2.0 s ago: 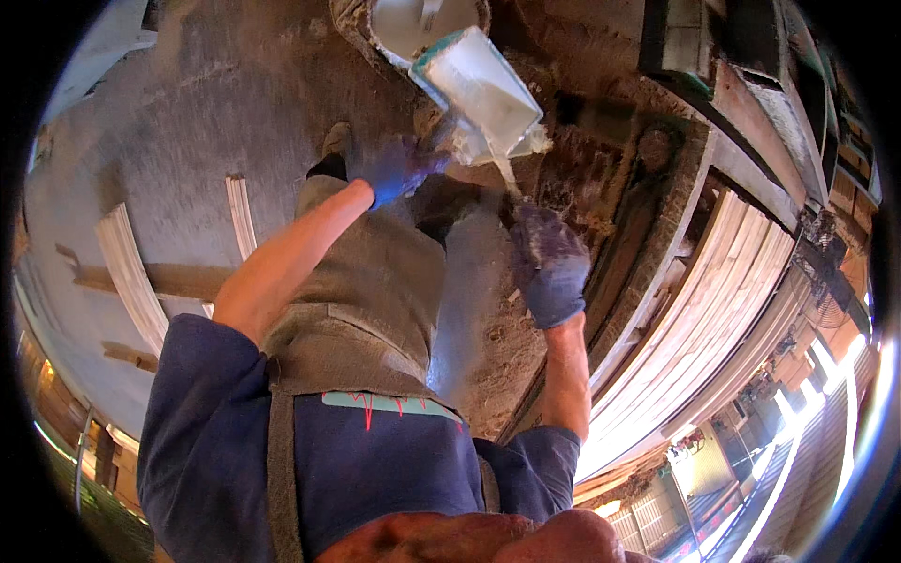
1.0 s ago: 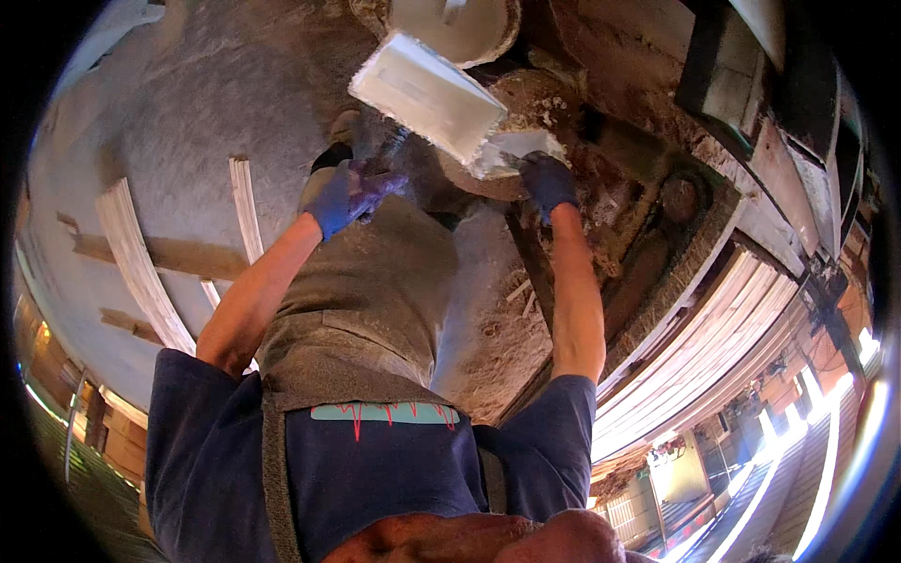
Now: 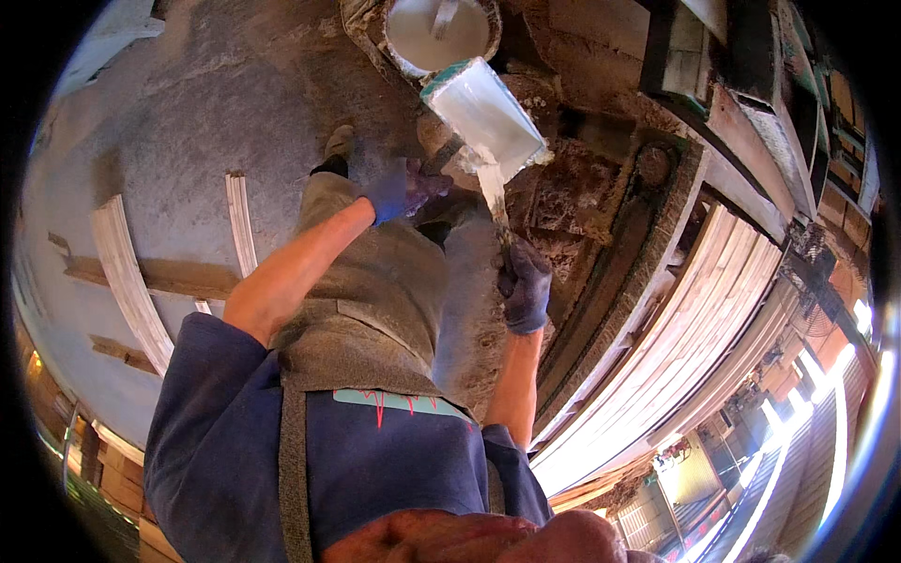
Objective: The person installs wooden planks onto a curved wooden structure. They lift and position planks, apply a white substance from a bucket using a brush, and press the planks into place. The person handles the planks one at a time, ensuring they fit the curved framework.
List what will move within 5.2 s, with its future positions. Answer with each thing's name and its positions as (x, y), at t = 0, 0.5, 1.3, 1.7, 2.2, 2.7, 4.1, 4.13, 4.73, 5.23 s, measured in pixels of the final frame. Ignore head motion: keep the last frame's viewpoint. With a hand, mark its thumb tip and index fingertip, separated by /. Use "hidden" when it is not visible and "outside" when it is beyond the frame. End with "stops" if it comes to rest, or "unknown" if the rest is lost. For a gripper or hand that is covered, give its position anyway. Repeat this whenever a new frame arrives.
rectangular glue applicator box with handle: (484, 118) (442, 66) (428, 103) (447, 116) (467, 105) (394, 80) (384, 108) (384, 108) (447, 112) (403, 74)
glue-covered putty knife: (496, 198) (501, 174) (521, 167) (536, 154) (523, 211) (540, 162) hidden hidden (464, 172) (506, 168)
left hand: (438, 181)/(449, 180) (395, 134)/(410, 132) (398, 175)/(403, 174) (420, 186)/(416, 178) (420, 165)/(431, 159) (373, 154)/(375, 156) (354, 184)/(360, 180) (352, 183)/(361, 179) (418, 188)/(420, 180) (383, 146)/(386, 148)
right hand: (518, 251)/(509, 243) (520, 201)/(527, 191) (541, 176)/(542, 172) (569, 203)/(563, 191) (544, 252)/(542, 243) (541, 179)/(547, 176) (514, 158)/(518, 151) (507, 157)/(510, 148) (474, 219)/(472, 191) (525, 204)/(530, 186)

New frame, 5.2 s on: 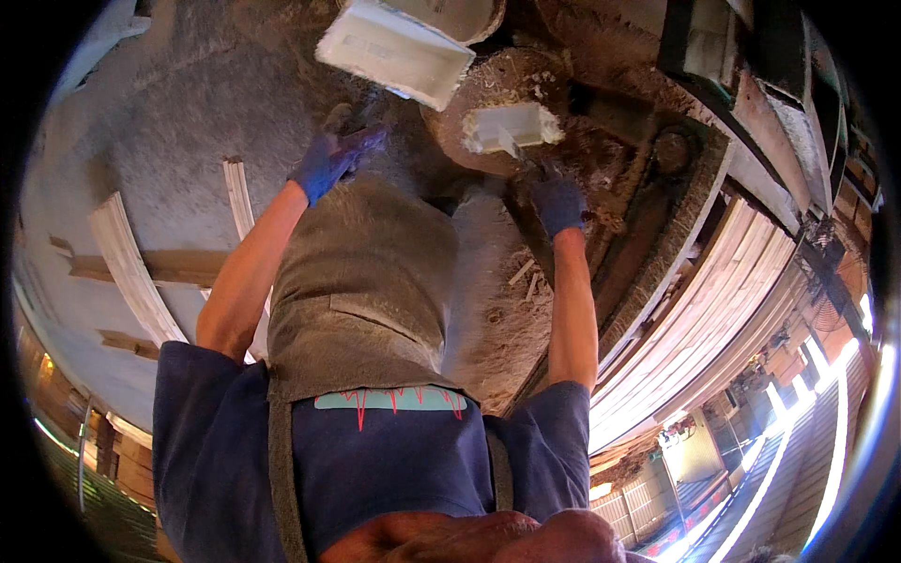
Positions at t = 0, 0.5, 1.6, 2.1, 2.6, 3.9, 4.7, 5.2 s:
rectangular glue applicator box with handle: (394, 53) (360, 80) (396, 102) (381, 103) (381, 99) (470, 109) (550, 208) (544, 154)
glue-covered putty knife: (512, 148) (498, 139) (520, 151) (499, 156) (498, 154) (468, 178) (572, 257) (598, 268)
left hand: (376, 132)/(380, 134) (355, 157)/(353, 159) (373, 180)/(377, 177) (372, 182)/(367, 187) (370, 178)/(370, 182) (406, 182)/(419, 177) (507, 249)/(496, 254) (503, 208)/(497, 216)
right hand: (533, 186)/(538, 167) (507, 151)/(511, 145) (541, 173)/(541, 158) (512, 171)/(517, 161) (507, 171)/(514, 161) (489, 238)/(478, 226) (554, 288)/(577, 268) (567, 334)/(597, 322)

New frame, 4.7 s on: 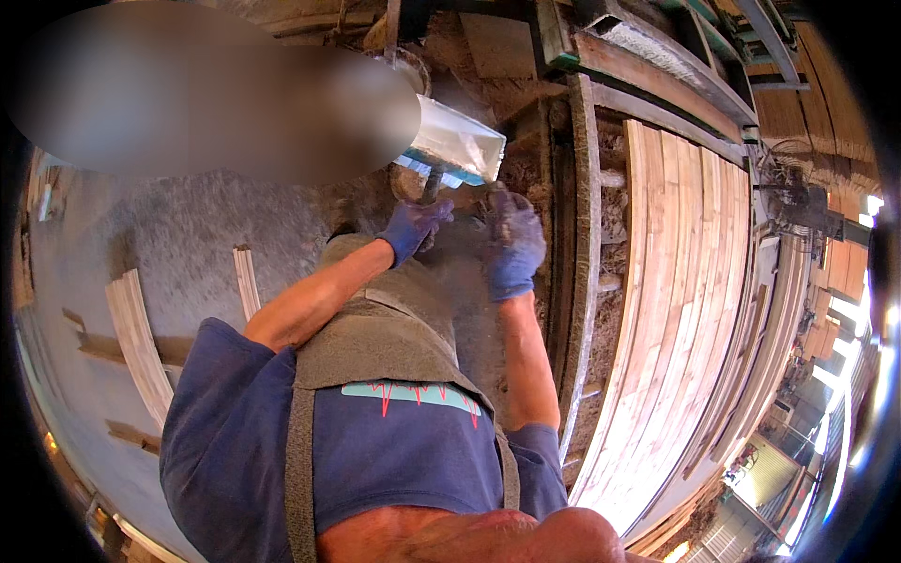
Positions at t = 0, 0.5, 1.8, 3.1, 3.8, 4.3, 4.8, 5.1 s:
rectangular glue applicator box with handle: (453, 141) (451, 130) (464, 149) (470, 161) stops
glue-covered putty knife: (496, 189) (511, 179) (493, 285) (489, 260) (447, 119) (476, 134) stops
left hand: (450, 205)/(447, 219) (446, 190)/(445, 202) (481, 188)/(486, 193) (445, 220)/(443, 232) (419, 144)/(411, 141) (421, 142)/(417, 137) (304, 233)/(305, 244) (322, 248)/(320, 250)
right hand: (489, 212)/(504, 197) (511, 238)/(525, 211) (495, 316)/(490, 316) (484, 309)/(480, 301) (440, 304)/(441, 297) (404, 386)/(401, 384) (477, 279)/(473, 280) (516, 192)/(520, 178)

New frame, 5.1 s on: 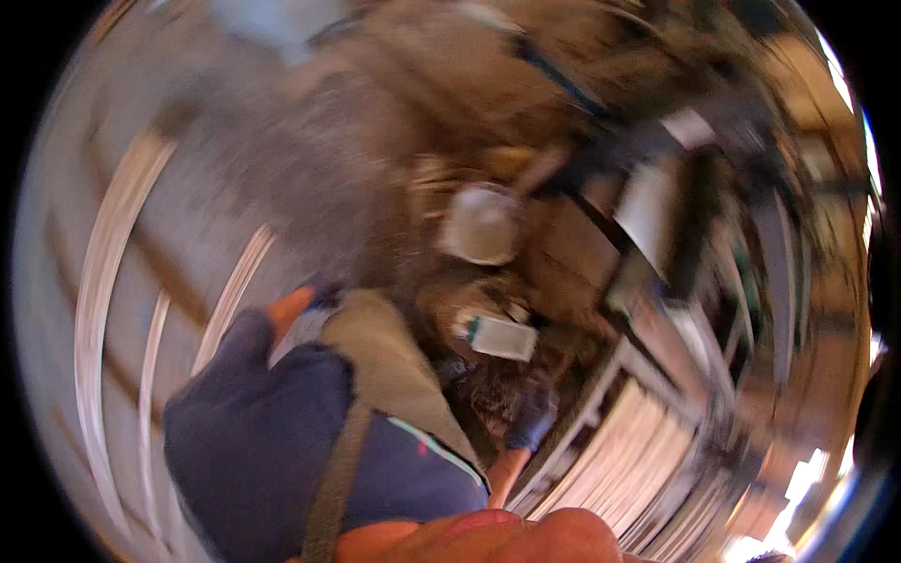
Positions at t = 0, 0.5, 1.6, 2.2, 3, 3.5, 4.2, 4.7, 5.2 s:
short pale spacer bar: hidden hidden (661, 273) (674, 288) (680, 381) stops
long narrow wooden plank: (574, 471) (574, 471) (574, 471) (574, 471) (574, 471) (572, 468) (612, 450) (629, 457) (600, 500)
wide panel of joined wooden planks: (619, 464) (619, 464) (619, 464) (619, 464) (619, 464) (654, 482) (678, 510) (698, 514) (695, 485)
left hand: (341, 298)/(336, 297) (346, 362)/(350, 372) (312, 366)/(313, 376) (347, 337)/(344, 345) (724, 215)/(739, 201) unknown
right hand: (529, 388)/(537, 379) (581, 371)/(596, 359) (654, 288)/(663, 278) (636, 307)/(642, 303) (573, 442)/(569, 446) (554, 468)/(551, 473) (591, 435)/(591, 436) (566, 481)/(574, 477) (543, 504)/(546, 507)

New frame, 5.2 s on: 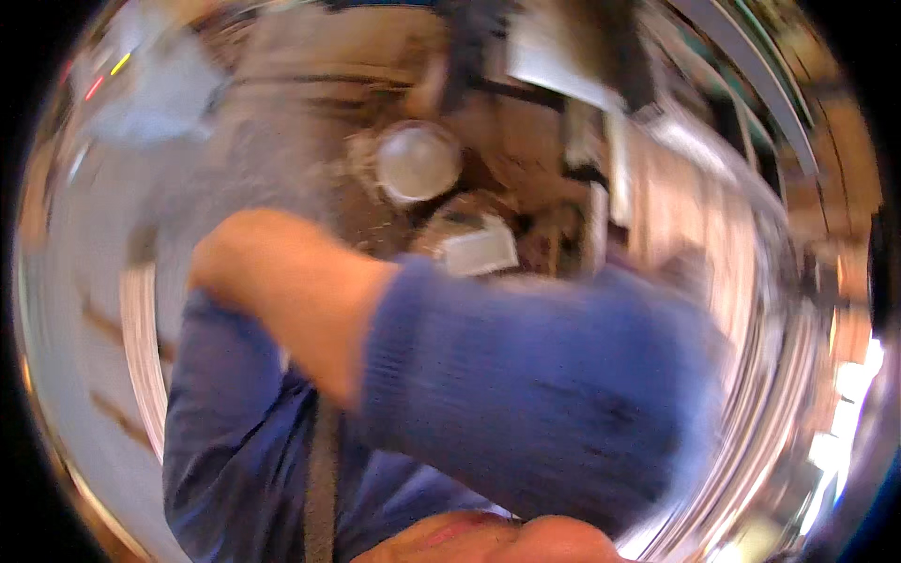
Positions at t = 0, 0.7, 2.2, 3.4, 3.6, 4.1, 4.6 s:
long narrow wooden plank: (626, 308) (621, 386) (619, 443) (612, 484) (612, 459) (608, 510) (628, 471)
wide panel of joined wooden planks: (697, 239) (684, 369) (664, 456) (649, 514) (642, 517) (661, 510) (677, 491)
left hand: (558, 332)/(579, 299) (423, 197)/(430, 168) (400, 275)/(404, 262) (532, 405)/(542, 392) (572, 441)/(583, 431) (604, 398)/(632, 383) (638, 375)/(657, 351)
right hand: (603, 354)/(611, 356) (608, 374)/(637, 378) (593, 425)/(613, 422) (606, 462)/(608, 462) (611, 439)/(615, 437) (583, 491)/(593, 493) (599, 490)/(603, 492)

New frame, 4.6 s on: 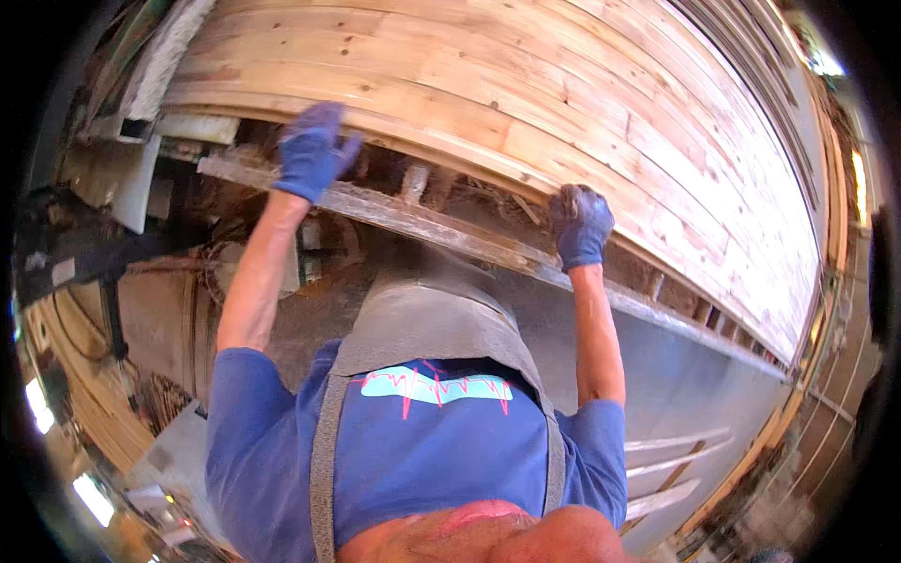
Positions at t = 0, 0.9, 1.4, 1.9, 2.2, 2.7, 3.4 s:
long narrow wooden plank: (493, 166) (615, 222) (631, 232) (691, 270) (689, 265) (727, 296) (731, 307)
wide panel of joined wooden planks: (563, 99) (675, 142) (706, 171) (732, 205) (741, 215) (761, 253) (776, 271)
left hand: (358, 132)/(340, 105) (502, 189)/(482, 155) (556, 203)/(509, 165) (630, 253)/(619, 223) (633, 237)/(619, 220) (683, 273)/(670, 249) (718, 334)/(729, 317)
right hand: (556, 198)/(565, 192) (623, 235)/(629, 226) (623, 230)/(627, 227) (691, 274)/(695, 267) (687, 268)/(691, 264) (724, 299)/(730, 290) (717, 292)/(723, 283)

